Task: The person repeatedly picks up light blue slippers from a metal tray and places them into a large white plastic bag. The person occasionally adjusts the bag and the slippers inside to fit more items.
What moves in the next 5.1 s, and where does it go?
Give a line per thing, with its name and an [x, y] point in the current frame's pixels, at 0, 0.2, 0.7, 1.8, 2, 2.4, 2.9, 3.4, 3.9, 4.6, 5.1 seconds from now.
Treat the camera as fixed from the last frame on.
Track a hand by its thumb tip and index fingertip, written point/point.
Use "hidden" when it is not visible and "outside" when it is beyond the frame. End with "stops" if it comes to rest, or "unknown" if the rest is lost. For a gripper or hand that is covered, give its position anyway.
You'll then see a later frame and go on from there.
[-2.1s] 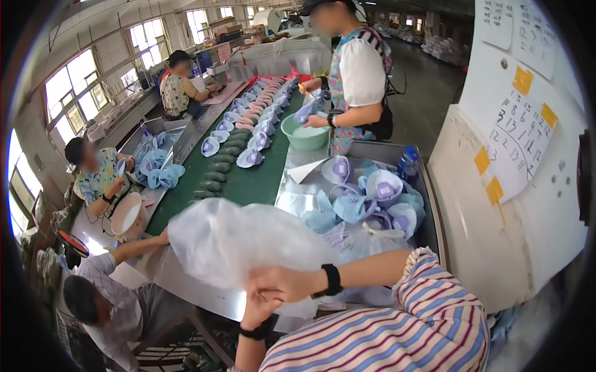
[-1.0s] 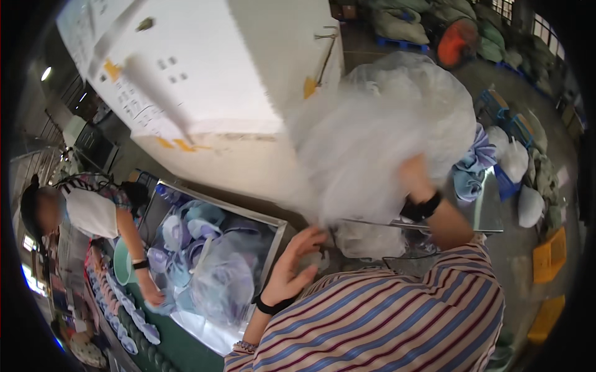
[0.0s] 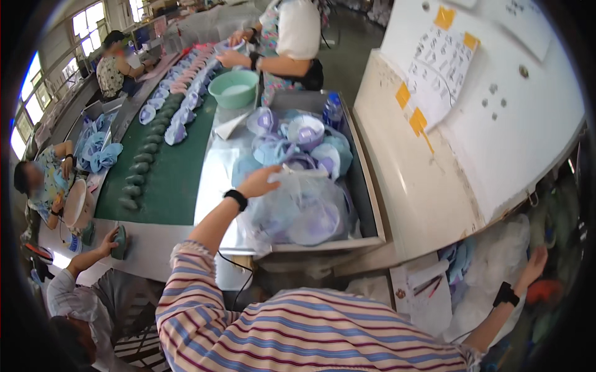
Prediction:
plastic bag of blue slippers: [298, 209] [302, 212] [290, 207] [188, 230] [186, 230] [175, 219] [172, 219] [173, 219] [180, 216] [179, 198] [187, 197]
light blue slipper with purple lining: hidden hidden hidden [248, 182] [253, 161] [239, 162] stops
left hand: [280, 187]/[281, 169] [299, 196]/[302, 178] [311, 162]/[312, 158] [190, 235]/[184, 221] [191, 231]/[183, 220] [192, 206]/[188, 194] [190, 214]/[183, 204] [188, 205]/[183, 200] [150, 223]/[149, 223] [91, 200]/[106, 208] [119, 222]/[112, 218]
right hand: [533, 252]/[540, 245] [469, 232]/[471, 226] [336, 242]/[345, 214] [259, 191]/[251, 189] [269, 163]/[264, 159] [203, 191]/[198, 187] [196, 194]/[207, 201] [199, 208]/[188, 196] [237, 148]/[230, 134] [207, 136]/[209, 137] [231, 148]/[229, 147]

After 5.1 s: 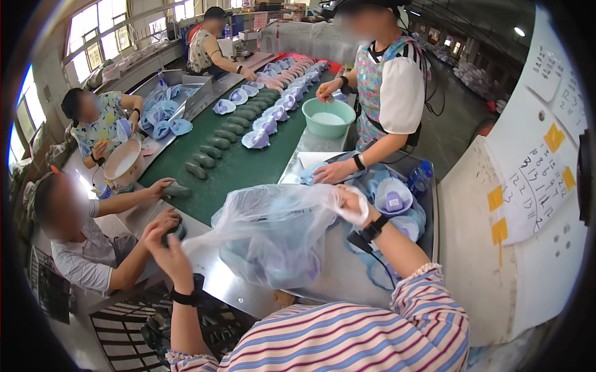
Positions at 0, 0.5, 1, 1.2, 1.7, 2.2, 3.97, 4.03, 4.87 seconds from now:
plastic bag of blue slippers: [272, 234] [282, 232] [265, 234] [260, 235] [266, 232] [270, 245] [271, 238] [271, 238] [285, 234]
left hand: [186, 235]/[177, 228] [262, 261]/[256, 258] [247, 281]/[241, 256] [258, 272]/[256, 251] [252, 279]/[251, 273] [233, 273]/[226, 259] [299, 297]/[299, 288] [299, 292]/[295, 285] [219, 221]/[227, 212]
right hand: [331, 197]/[327, 194] [377, 183]/[373, 187] [352, 238]/[349, 206] [305, 232]/[297, 207] [322, 233]/[318, 231] [341, 251]/[327, 236] [313, 271]/[305, 254] [311, 265]/[305, 250] [338, 243]/[334, 238]

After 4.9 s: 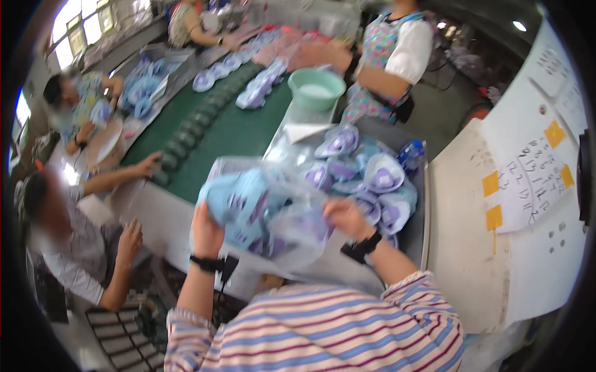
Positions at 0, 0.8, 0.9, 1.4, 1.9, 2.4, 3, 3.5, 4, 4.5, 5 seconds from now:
plastic bag of blue slippers: [275, 214] [264, 219] [264, 219] [264, 219] [264, 219] [240, 217] [240, 201] stops
light blue slipper with purple lining: [307, 223] [296, 168] [297, 169] [355, 167] hidden hidden hidden hidden hidden hidden hidden
light blue slipper with purple lining: [237, 200] [246, 202] [249, 197] [301, 177] [333, 171] [157, 185] [157, 121] stops
light blue slipper with purple lining: hidden hidden hidden hidden hidden hidden hidden [272, 232] [291, 207] [285, 204] [292, 269]
light blue slipper with purple lining: hidden hidden hidden hidden hidden hidden hidden [248, 242] [236, 226] [241, 225] [270, 244]
left hand: [205, 202]/[213, 192] [220, 194]/[219, 181] [224, 190]/[221, 176] [271, 162]/[278, 162] [312, 175]/[325, 180] [166, 190]/[163, 188] [241, 215]/[243, 197] [231, 246]/[228, 224] [217, 218]/[214, 212] [224, 220]/[221, 212] [265, 266]/[270, 255]
right hand: [330, 222]/[326, 217] [311, 215]/[307, 210] [314, 218]/[311, 214] [359, 197]/[358, 194] [340, 214]/[334, 211] [294, 256]/[286, 248] [265, 230]/[258, 213] [287, 246]/[280, 236] [313, 202]/[294, 210] [305, 206]/[291, 217] [285, 249]/[271, 226]

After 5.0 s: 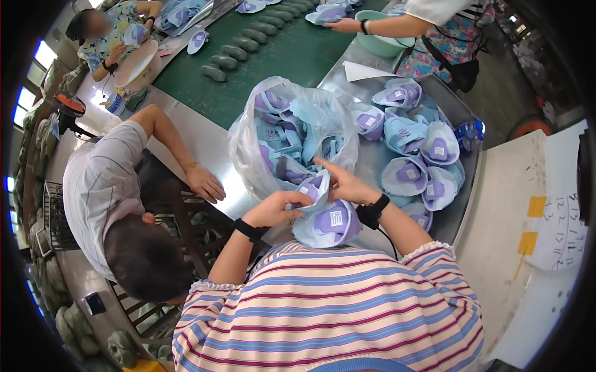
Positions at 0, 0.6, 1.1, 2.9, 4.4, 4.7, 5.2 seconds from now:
plastic bag of blue slippers: [293, 139] [293, 139] [293, 139] [293, 139] [293, 139] [294, 141] [281, 140]
light blue slipper with purple lining: [328, 223] [436, 216] [464, 240] hidden hidden hidden hidden
light blue slipper with purple lining: [312, 191] [283, 173] [357, 220] hidden [366, 204] stops
light blue slipper with purple lining: hidden hidden hidden [217, 171] [239, 122] [231, 106] [148, 41]
light blue slipper with purple lining: hidden hidden hidden [323, 197] [410, 163] [433, 143] [433, 143]
left hand: [301, 214]/[309, 203] [269, 160]/[269, 167] [360, 210]/[365, 213] [201, 184]/[210, 166] [224, 126]/[225, 117] [223, 119]/[223, 112] [178, 55]/[182, 57]
right hand: [326, 200]/[316, 170] [420, 193]/[418, 183] [452, 196]/[455, 166] [334, 209]/[330, 200] [419, 138]/[418, 127] [298, 220]/[293, 212] [309, 205]/[301, 195]

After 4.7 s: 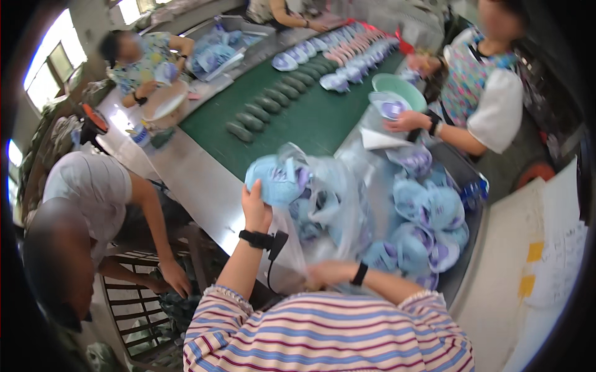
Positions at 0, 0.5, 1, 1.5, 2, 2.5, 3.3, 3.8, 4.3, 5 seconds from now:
plastic bag of blue slippers: [321, 209] [310, 206] [319, 204] [321, 217] [316, 225] [316, 224] [320, 228] stops
light blue slipper with purple lining: [277, 179] [193, 92] [260, 94] [260, 94] [260, 94] hidden hidden hidden hidden hidden
light blue slipper with purple lining: hidden hidden hidden hidden hidden [338, 215] [355, 234] [355, 214] [362, 228] [338, 201]
light blue slipper with purple lining: hidden hidden hidden hidden hidden hidden [414, 239] [346, 241] [358, 264] [366, 243]
left hand: [255, 180]/[254, 172] [213, 108]/[216, 109] [312, 235]/[306, 208] [287, 259]/[287, 250] [315, 225]/[309, 210] [319, 227]/[304, 192] [319, 231]/[328, 226] [317, 212]/[328, 206] [319, 227]/[326, 195] [303, 200]/[315, 196]
right hand: [315, 277]/[311, 269] [326, 263]/[319, 254] [343, 207]/[346, 187] [358, 240]/[359, 225] [342, 215]/[345, 202] [348, 207]/[345, 202] [422, 222]/[414, 215] [352, 222]/[347, 207] [364, 243]/[364, 226] [381, 231]/[380, 218]

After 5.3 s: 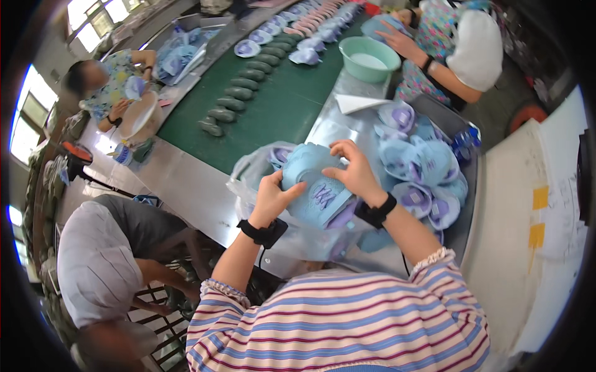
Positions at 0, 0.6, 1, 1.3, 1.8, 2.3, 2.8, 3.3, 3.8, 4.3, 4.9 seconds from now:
plastic bag of blue slippers: [293, 209] [298, 199] [303, 203] [312, 205] [309, 210] [314, 220] [314, 220] [314, 220] [314, 220] [314, 220] [313, 209]
light blue slipper with purple lining: [317, 186] [180, 140] [200, 95] [200, 95] [200, 95] [200, 95] hidden hidden hidden hidden hidden
light blue slipper with purple lining: hidden hidden hidden [288, 165] [286, 169] [246, 178] [276, 176] [305, 189] [281, 182] [300, 177] hidden
light blue slipper with purple lining: hidden hidden hidden hidden hidden [324, 170] [352, 186] [316, 235] [381, 201] [454, 179] [423, 165]
left hand: [298, 179]/[294, 175] [182, 144]/[178, 145] [273, 167]/[277, 156] [289, 181]/[290, 168] [272, 174]/[274, 168] [239, 194]/[238, 181] [264, 190]/[264, 179] [288, 212]/[290, 207] [244, 177]/[260, 167] [272, 175]/[282, 170] [309, 167]/[313, 160]
right hand: [330, 165]/[335, 151] [334, 247]/[324, 235] [327, 237]/[321, 226] [320, 234]/[313, 224] [323, 211]/[317, 200] [330, 177]/[324, 173] [395, 184]/[375, 171] [352, 215]/[335, 189] [392, 212]/[383, 200] [477, 190]/[478, 188] [332, 241]/[326, 237]

